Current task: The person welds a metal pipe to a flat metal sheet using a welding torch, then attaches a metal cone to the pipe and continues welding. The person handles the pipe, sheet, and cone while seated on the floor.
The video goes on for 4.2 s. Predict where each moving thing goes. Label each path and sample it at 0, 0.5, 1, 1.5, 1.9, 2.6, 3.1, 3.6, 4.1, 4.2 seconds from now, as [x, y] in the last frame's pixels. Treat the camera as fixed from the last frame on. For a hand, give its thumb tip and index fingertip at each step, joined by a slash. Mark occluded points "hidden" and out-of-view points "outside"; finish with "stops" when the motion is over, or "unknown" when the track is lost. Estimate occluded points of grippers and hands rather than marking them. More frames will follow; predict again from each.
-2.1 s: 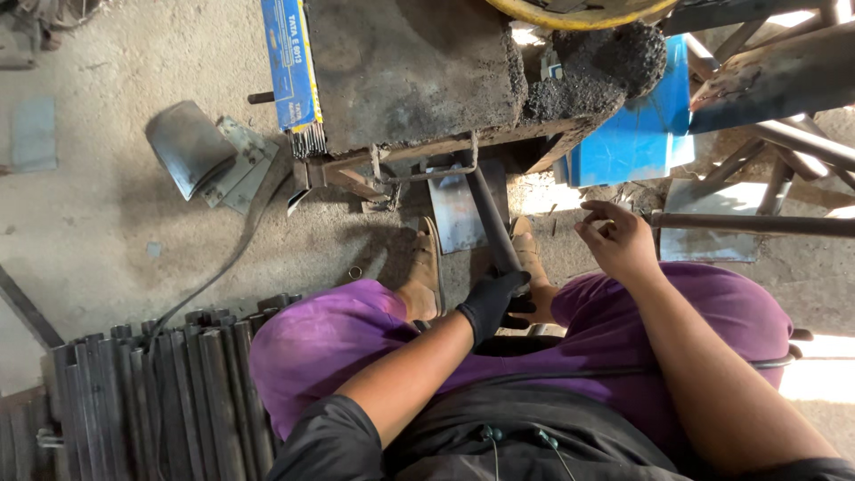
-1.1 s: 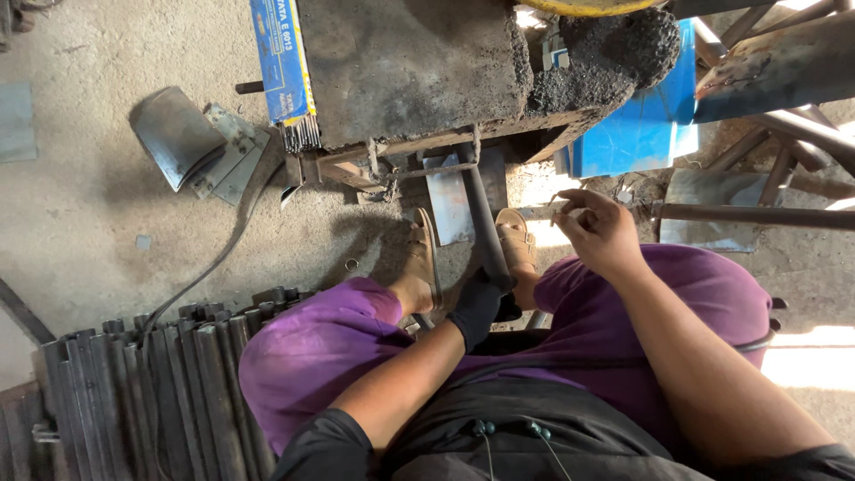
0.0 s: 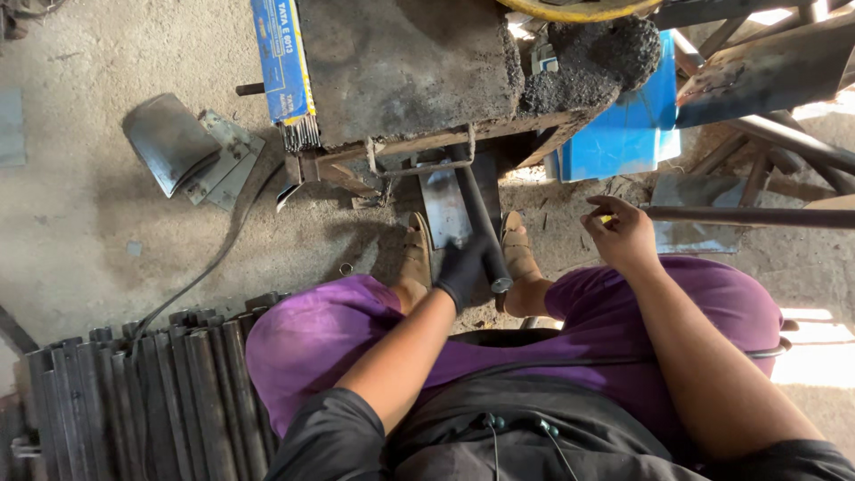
metal pipe with attached square plate: [470, 200] [464, 205] [465, 198] [493, 252] [490, 463] [391, 235] [373, 245] [372, 253] [416, 114] [416, 114]
left hand: [485, 235]/[471, 241] [459, 277]/[491, 254] [481, 263]/[496, 252] [497, 224]/[494, 197] [433, 334]/[426, 202] [382, 152]/[405, 45] [398, 190]/[415, 57] [407, 222]/[354, 64] [339, 139]/[316, 124] [333, 153]/[324, 145]
right hand: [585, 220]/[591, 201] [594, 218]/[600, 199] [617, 261]/[624, 234] [682, 230]/[692, 211] [679, 220]/[684, 208] [647, 220]/[652, 206] [640, 225]/[647, 208] [633, 219]/[641, 202] [645, 214]/[647, 195] [647, 211]/[650, 191]

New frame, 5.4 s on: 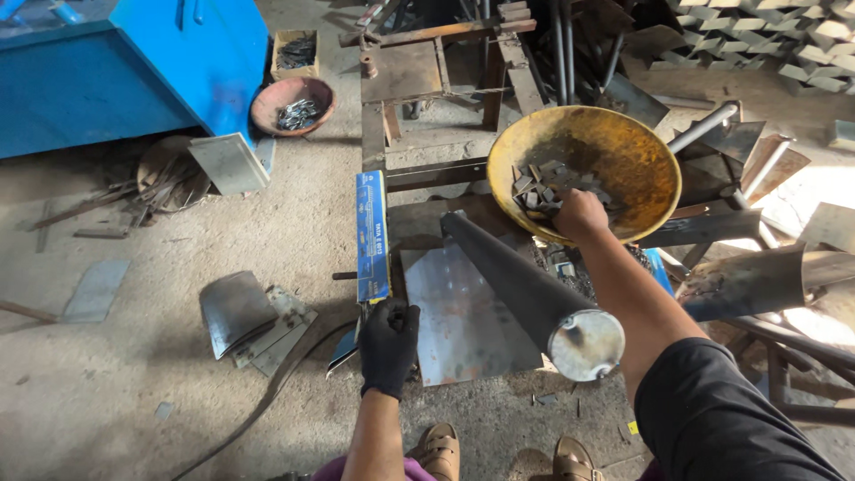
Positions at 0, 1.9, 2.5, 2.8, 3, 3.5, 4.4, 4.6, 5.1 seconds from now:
small flat metal gusset piece: hidden [483, 330] [466, 331] [453, 274] hidden hidden hidden hidden hidden
black welding electrode holder with cable: hidden hidden [665, 261] [548, 275] [542, 279] hidden hidden hidden hidden
left hand: [416, 309]/[407, 310] [483, 345]/[486, 340] [470, 347]/[474, 347] [457, 290]/[454, 292] [451, 264]/[448, 266] [448, 252]/[442, 248] [457, 246]/[449, 247] [465, 248]/[455, 245] [458, 253]/[449, 251]
right hand: [560, 212]/[555, 197] outside [699, 242]/[656, 255] [579, 250]/[540, 265] [565, 251]/[533, 269] [555, 257]/[525, 252] [525, 269]/[506, 260] [527, 267]/[504, 260] [527, 264]/[495, 271]

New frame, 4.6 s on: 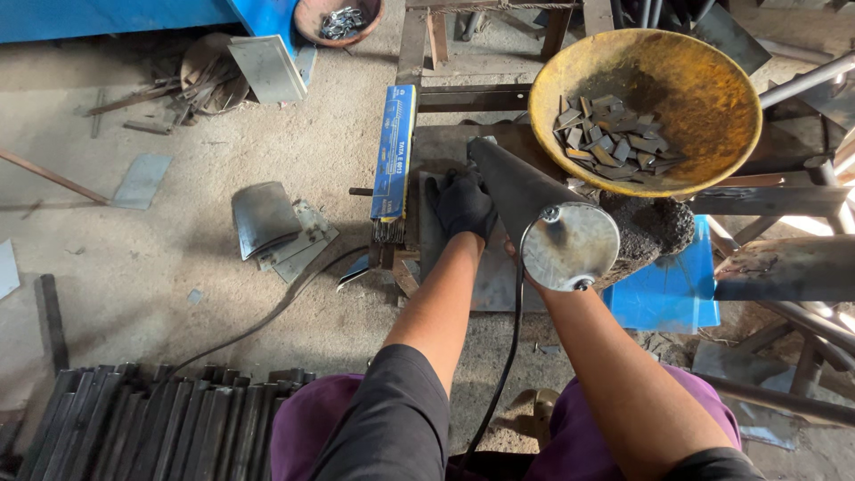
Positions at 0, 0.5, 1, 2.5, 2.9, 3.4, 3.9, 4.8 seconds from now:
metal pipe with attached square plate: [514, 207] [514, 207] [514, 207] [514, 207] [514, 207] [514, 207] [514, 207] [485, 210]
black welding electrode holder with cable: hidden hidden [520, 204] [517, 206] [518, 205] [564, 192] [579, 197] [554, 226]
left hand: [493, 183]/[485, 178] [487, 189]/[479, 186] [511, 180]/[515, 171] [514, 188]/[507, 164] [516, 189]/[508, 161] [507, 194]/[495, 163] [466, 197]/[445, 165] [492, 196]/[475, 163]
right hand: [557, 211]/[534, 201] [556, 207]/[522, 211] [537, 188]/[498, 203] [541, 184]/[509, 196] [542, 182]/[509, 199] [598, 173]/[563, 182] [603, 183]/[576, 188] [559, 211]/[552, 207]

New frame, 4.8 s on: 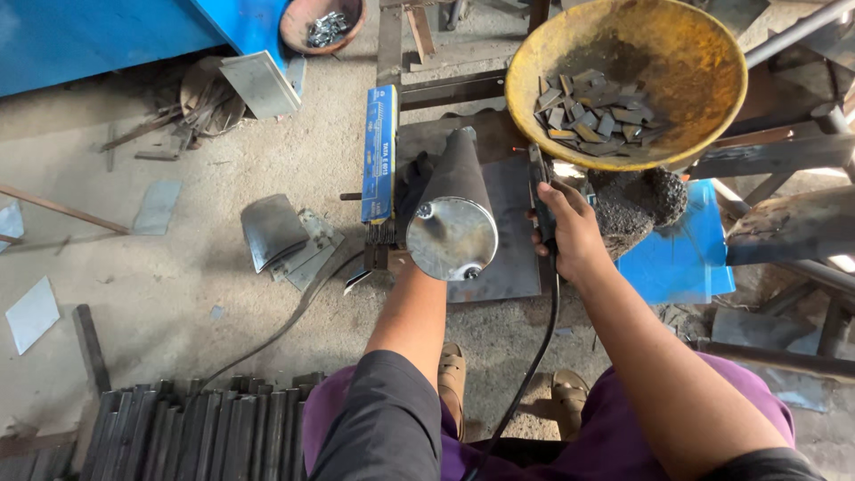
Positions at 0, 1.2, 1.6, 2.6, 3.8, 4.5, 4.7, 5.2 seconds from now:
small flat metal gusset piece: hidden hidden hidden hidden [480, 166] [462, 164] stops
black welding electrode holder with cable: [542, 203] [506, 202] [506, 200] [505, 207] [529, 167] [565, 223] [592, 265] [643, 246]
left hand: [479, 181]/[459, 149] [508, 140]/[501, 106] [426, 194]/[437, 171] [443, 184]/[447, 173] [457, 162]/[457, 141] [352, 226]/[345, 230] [365, 229]/[362, 231] [366, 225]/[366, 226]
right hand: [544, 188]/[541, 184] [481, 219]/[511, 196] [484, 219]/[516, 195] [484, 225]/[515, 197] [530, 180]/[530, 176] [565, 275]/[558, 208] [580, 288]/[596, 232] [632, 268]/[658, 217]

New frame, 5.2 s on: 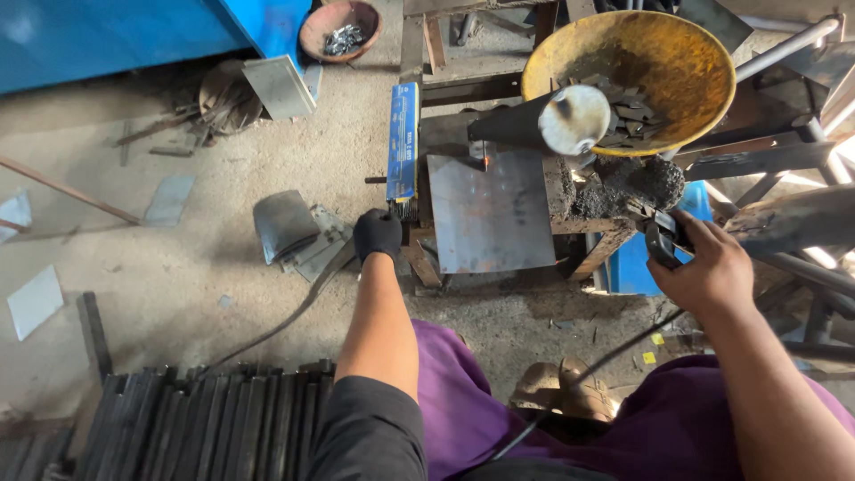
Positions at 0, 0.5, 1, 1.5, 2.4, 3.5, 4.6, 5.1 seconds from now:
metal pipe with attached square plate: [493, 180] [493, 180] [493, 180] [493, 180] [493, 180] [530, 143] stops
small flat metal gusset piece: [481, 158] [481, 158] [481, 158] [481, 158] [481, 158] [514, 145] hidden hidden
black welding electrode holder with cable: [663, 235] [657, 225] [632, 228] [583, 263] [590, 261] [674, 201] [640, 207] [646, 208]
long welding electrode rod: hidden [388, 232] [258, 409] [513, 297] [517, 284] [603, 151] [584, 158] [588, 161]
left hand: [391, 214]/[390, 216] [397, 259]/[379, 245] [124, 363]/[133, 360] [501, 322]/[498, 315] [520, 305]/[521, 295] [503, 139]/[490, 106] [509, 130]/[492, 99] [504, 136]/[489, 105]
right hand: [652, 255]/[678, 209] [638, 244]/[667, 205] [614, 254]/[639, 209] [584, 297]/[595, 246] [580, 295]/[587, 247] [634, 231]/[687, 185] [604, 239]/[658, 190] [607, 238]/[658, 193]

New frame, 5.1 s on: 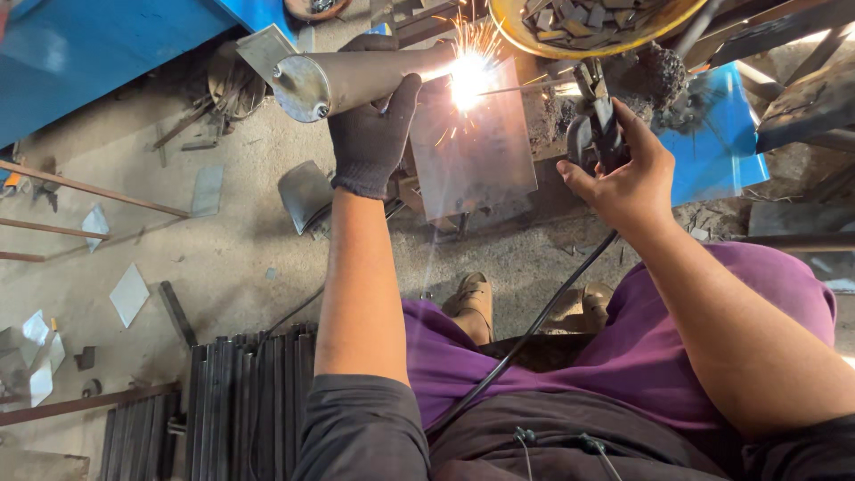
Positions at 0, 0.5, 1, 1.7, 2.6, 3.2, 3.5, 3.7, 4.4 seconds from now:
metal pipe with attached square plate: [438, 83] [438, 88] [437, 89] [435, 90] [436, 90] [436, 92] [434, 91] [435, 90] [453, 112]
black welding electrode holder with cable: [598, 123] [597, 120] [599, 115] [602, 114] [611, 109] [603, 117] [603, 116] [606, 113] [577, 143]
long welding electrode rod: [524, 87] [526, 87] [526, 85] [522, 86] [533, 79] [526, 88] [523, 88] [525, 86] [506, 74]
left hand: [417, 85]/[391, 56] [416, 84]/[390, 57] [421, 87]/[399, 61] [426, 81]/[403, 61] [426, 81]/[403, 67] [429, 80]/[403, 55] [430, 79]/[412, 63] [428, 79]/[406, 61] [435, 201]/[436, 207]
right hand: [562, 166]/[610, 102] [562, 165]/[608, 100] [563, 161]/[605, 99] [564, 159]/[609, 98] [575, 151]/[620, 94] [569, 159]/[611, 100] [570, 159]/[611, 98] [574, 157]/[614, 96] [575, 181]/[592, 114]

